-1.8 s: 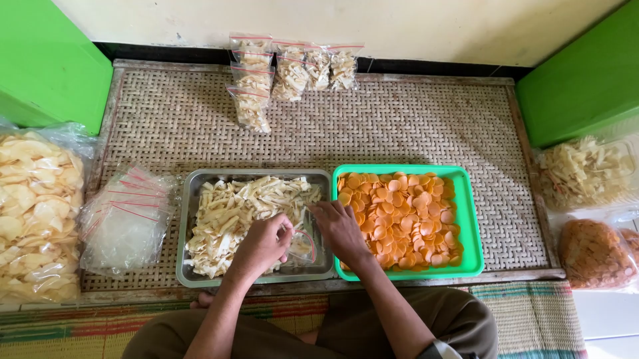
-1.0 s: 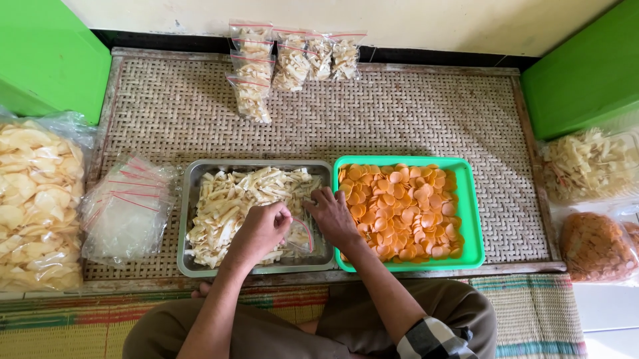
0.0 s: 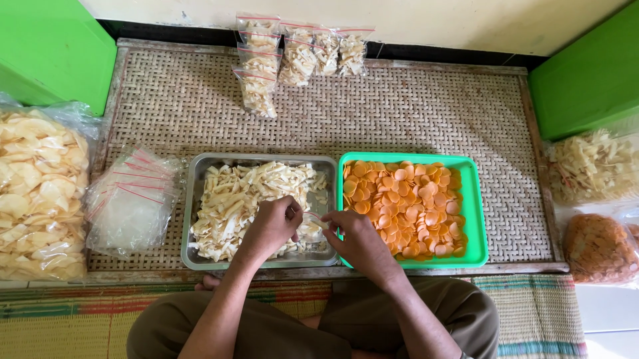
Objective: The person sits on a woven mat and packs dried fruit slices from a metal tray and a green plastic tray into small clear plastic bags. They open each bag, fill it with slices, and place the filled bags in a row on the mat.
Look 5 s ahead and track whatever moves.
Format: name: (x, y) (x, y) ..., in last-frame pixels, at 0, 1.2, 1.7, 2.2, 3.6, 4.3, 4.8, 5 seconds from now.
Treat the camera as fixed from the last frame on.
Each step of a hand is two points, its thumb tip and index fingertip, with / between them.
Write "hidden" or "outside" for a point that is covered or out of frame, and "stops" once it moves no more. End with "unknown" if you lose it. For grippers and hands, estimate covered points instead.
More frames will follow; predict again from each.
small clear zip bag: (310, 229) (302, 239) (299, 239) (297, 238) (304, 228) (302, 238) stops
left hand: (304, 215)/(302, 217) (293, 227)/(291, 227) (291, 226)/(287, 227) (289, 225)/(287, 226) (301, 219)/(302, 222) (289, 225)/(291, 224) (281, 225)/(284, 226) (285, 221)/(287, 220)
right hand: (326, 233)/(321, 222) (311, 211)/(303, 199) (305, 208)/(309, 201) (307, 205)/(306, 196) (317, 231)/(313, 224) (326, 222)/(318, 215) (315, 225)/(312, 216) (317, 220)/(318, 220)

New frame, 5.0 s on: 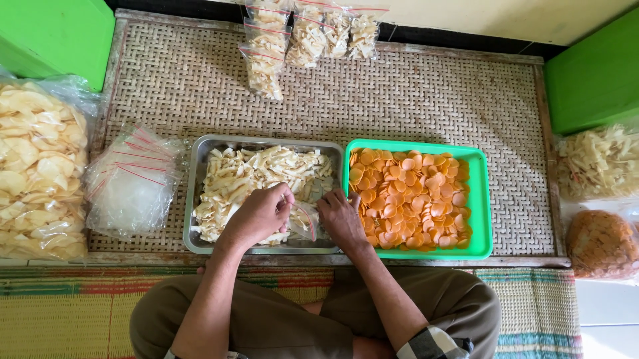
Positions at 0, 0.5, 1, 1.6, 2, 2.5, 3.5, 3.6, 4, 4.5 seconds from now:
small clear zip bag: (304, 222) (312, 214) (317, 211) (315, 215) (310, 215) (308, 221) (312, 228) stops
pale dried fruit strip: hidden hidden hidden hidden hidden hidden hidden hidden (334, 212) (319, 218)
left hand: (289, 208)/(291, 208) (304, 201)/(303, 202) (312, 198)/(313, 201) (315, 198)/(315, 204) (299, 196)/(301, 196) (303, 206)/(296, 205) (300, 216)/(297, 221) (298, 217)/(296, 221) (302, 214)/(302, 216) (306, 213)/(308, 217)
right hand: (320, 208)/(321, 208) (333, 205)/(333, 202) (331, 214)/(331, 214) (323, 211)/(318, 205) (337, 226)/(320, 213) (320, 234)/(321, 236) (301, 178)/(304, 176) (305, 178)/(308, 178) (342, 217)/(350, 220) (322, 237)/(332, 235)

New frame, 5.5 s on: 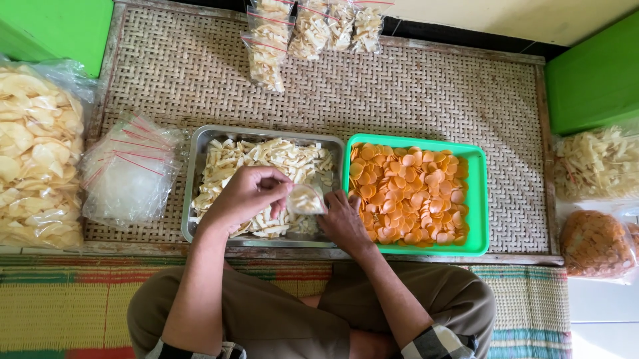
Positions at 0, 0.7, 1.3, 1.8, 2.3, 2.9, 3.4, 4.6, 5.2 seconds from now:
small clear zip bag: (306, 200) (309, 189) (313, 201) (317, 214) (317, 212) (312, 202) (315, 202) (319, 204) (319, 207)
pale dried fruit strip: hidden hidden (336, 207) (330, 206) (321, 207) hidden hidden hidden hidden
left hand: (291, 191)/(293, 194) (296, 182)/(299, 182) (299, 193)/(302, 194) (314, 202)/(313, 204) (308, 201)/(309, 200) (293, 191)/(292, 191) (298, 191)/(301, 191) (304, 196)/(304, 198) (306, 197)/(304, 198)
right hand: (316, 216)/(320, 210) (288, 225)/(297, 208) (342, 212)/(342, 209) (344, 206)/(343, 204) (330, 207)/(327, 205) (340, 217)/(340, 216) (312, 231)/(303, 222) (305, 226)/(307, 226) (334, 232)/(329, 227)

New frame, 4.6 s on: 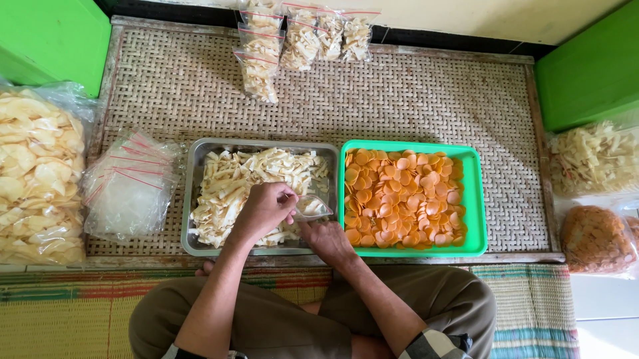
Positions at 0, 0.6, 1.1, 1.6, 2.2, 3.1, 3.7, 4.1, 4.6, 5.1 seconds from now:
small clear zip bag: (313, 207) (312, 211) (310, 208) (313, 205) (317, 206) (315, 194) (316, 194) (322, 211) (318, 205) (315, 194)
pale dried fruit strip: hidden hidden hidden hidden hidden hidden hidden (341, 207) (322, 202) hidden
left hand: (297, 201)/(298, 202) (299, 201)/(297, 202) (302, 200)/(301, 202) (300, 200)/(300, 200) (302, 197)/(302, 197) (303, 186)/(300, 185) (301, 188)/(301, 186) (313, 203)/(312, 202) (309, 199)/(309, 199) (294, 190)/(296, 190)
right hand: (301, 230)/(303, 230) (328, 234)/(323, 230) (315, 210)/(317, 202) (323, 222)/(321, 205) (315, 239)/(314, 233) (314, 223)/(305, 221) (325, 224)/(328, 228) (351, 208)/(347, 211) (333, 209)/(328, 201) (325, 233)/(321, 223)

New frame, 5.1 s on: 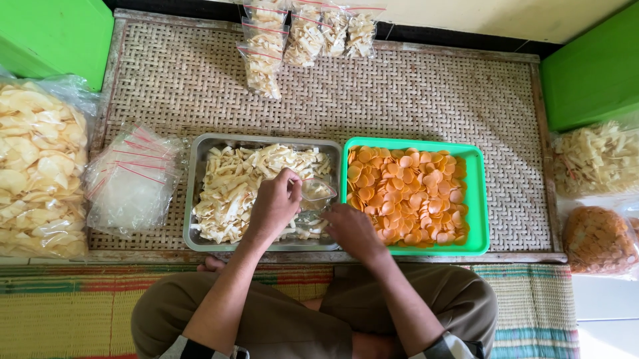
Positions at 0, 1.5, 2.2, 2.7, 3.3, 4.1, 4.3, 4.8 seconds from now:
right hand: (327, 230)/(323, 221) (321, 196)/(324, 193) (328, 232)/(325, 219) (314, 227)/(309, 224) (311, 234)/(307, 226) (311, 228)/(316, 230) (320, 231)/(323, 227) (322, 201)/(325, 192)

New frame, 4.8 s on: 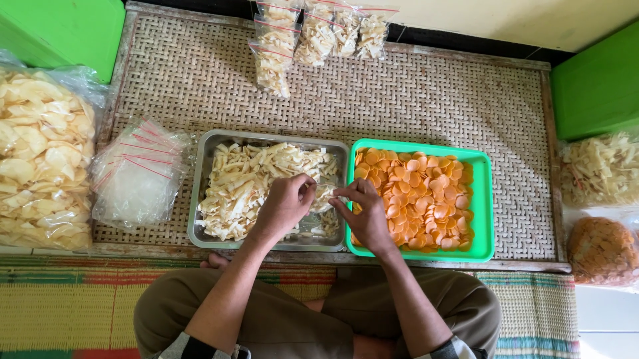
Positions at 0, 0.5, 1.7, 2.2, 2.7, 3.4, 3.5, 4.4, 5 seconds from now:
pale dried fruit strip: hidden hidden hidden (339, 187) (325, 187) hidden hidden hidden hidden
right hand: (330, 201)/(333, 193) (334, 213)/(330, 206) (314, 239)/(318, 236) (329, 195)/(341, 195) (325, 193)/(330, 190) (333, 235)/(331, 224) (308, 235)/(307, 219) (313, 223)/(301, 212) (313, 225)/(307, 223)

